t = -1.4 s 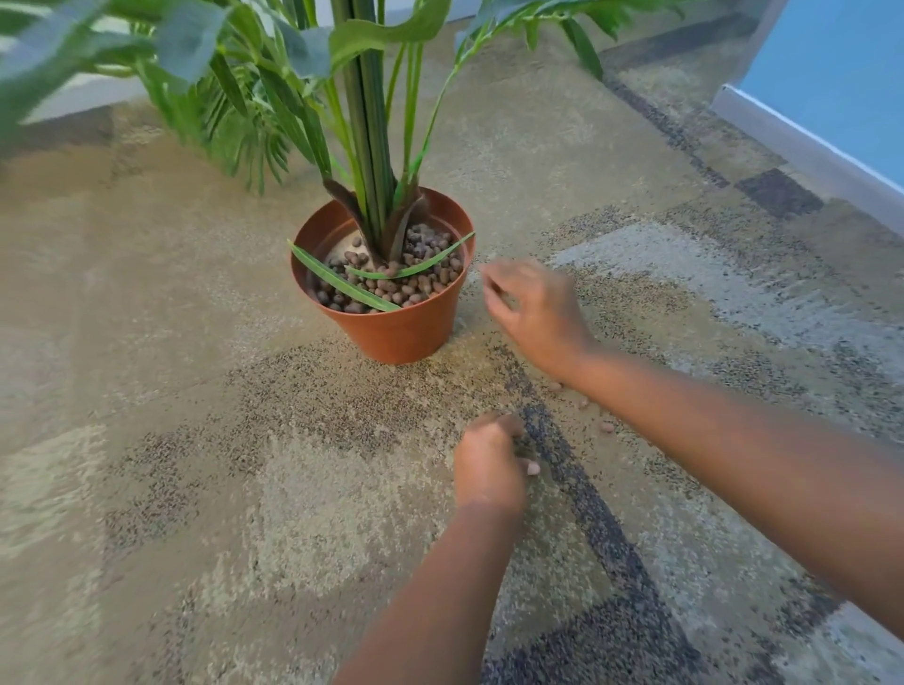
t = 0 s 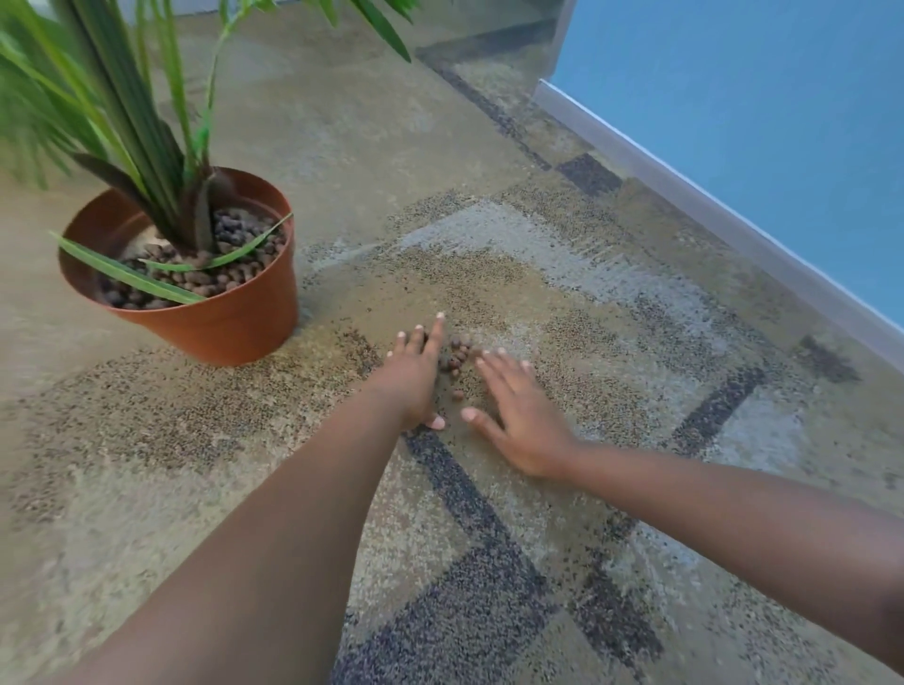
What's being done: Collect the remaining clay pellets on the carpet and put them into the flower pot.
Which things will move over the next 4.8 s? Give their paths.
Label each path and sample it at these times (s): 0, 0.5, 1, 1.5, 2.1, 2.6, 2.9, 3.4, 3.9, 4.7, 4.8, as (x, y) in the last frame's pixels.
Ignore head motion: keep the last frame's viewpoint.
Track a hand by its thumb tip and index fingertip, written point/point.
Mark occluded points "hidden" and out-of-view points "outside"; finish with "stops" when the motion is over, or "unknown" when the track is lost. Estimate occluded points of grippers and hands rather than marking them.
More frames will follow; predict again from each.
handful of brown clay pellets: (458, 360) (435, 361) (434, 381) (425, 391) (446, 398) (462, 376) (456, 377) hidden hidden hidden hidden
left hand: (435, 426)/(437, 312) (440, 425)/(393, 318) (442, 423)/(393, 329) (438, 420)/(411, 340) (433, 414)/(440, 389) (428, 389)/(437, 385) (433, 399)/(436, 399) (166, 184)/(154, 193) (195, 322)/(197, 303) (393, 470)/(406, 443) (392, 471)/(408, 448)
right hand: (465, 407)/(480, 356) (428, 365)/(436, 307) (462, 401)/(435, 363) (421, 391)/(413, 350) (473, 422)/(449, 400) (467, 388)/(448, 383) (467, 386)/(454, 370) (314, 244)/(304, 216) (451, 281)/(447, 266) (472, 419)/(436, 396) (479, 419)/(452, 397)

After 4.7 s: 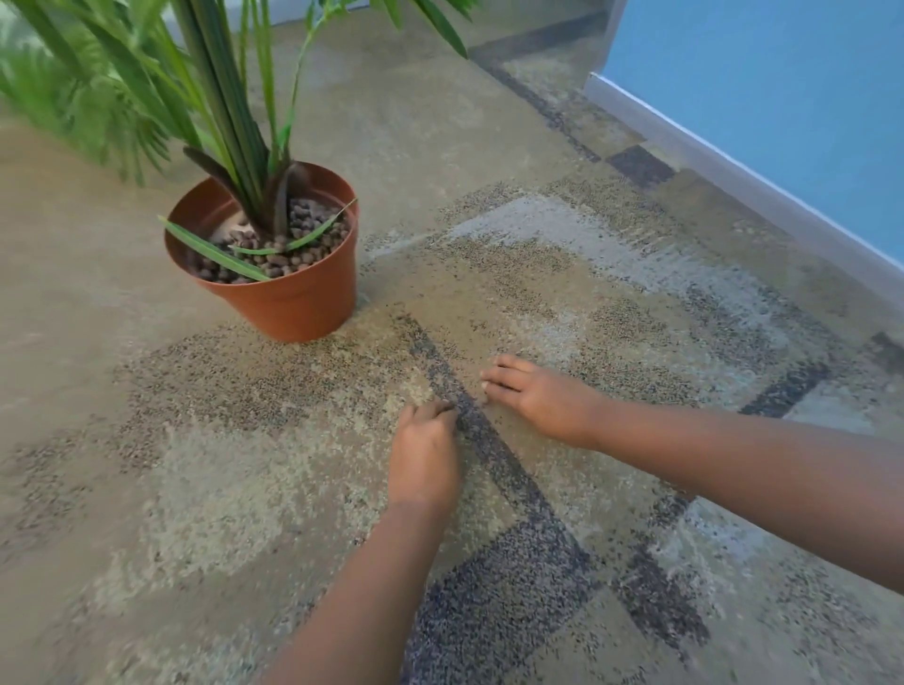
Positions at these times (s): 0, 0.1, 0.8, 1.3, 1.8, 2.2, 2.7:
handful of brown clay pellets: hidden hidden hidden hidden (501, 393) (484, 387) hidden
left hand: (442, 445)/(455, 419) (441, 445)/(456, 424) (239, 196)/(232, 196) (459, 403)/(444, 381) (497, 398)/(494, 390) (463, 368)/(472, 367) (233, 230)/(207, 218)
right hand: (518, 401)/(484, 377) (525, 400)/(499, 379) (309, 224)/(295, 188) (520, 344)/(519, 336) (509, 401)/(493, 391) (492, 380)/(482, 376) (366, 281)/(370, 249)

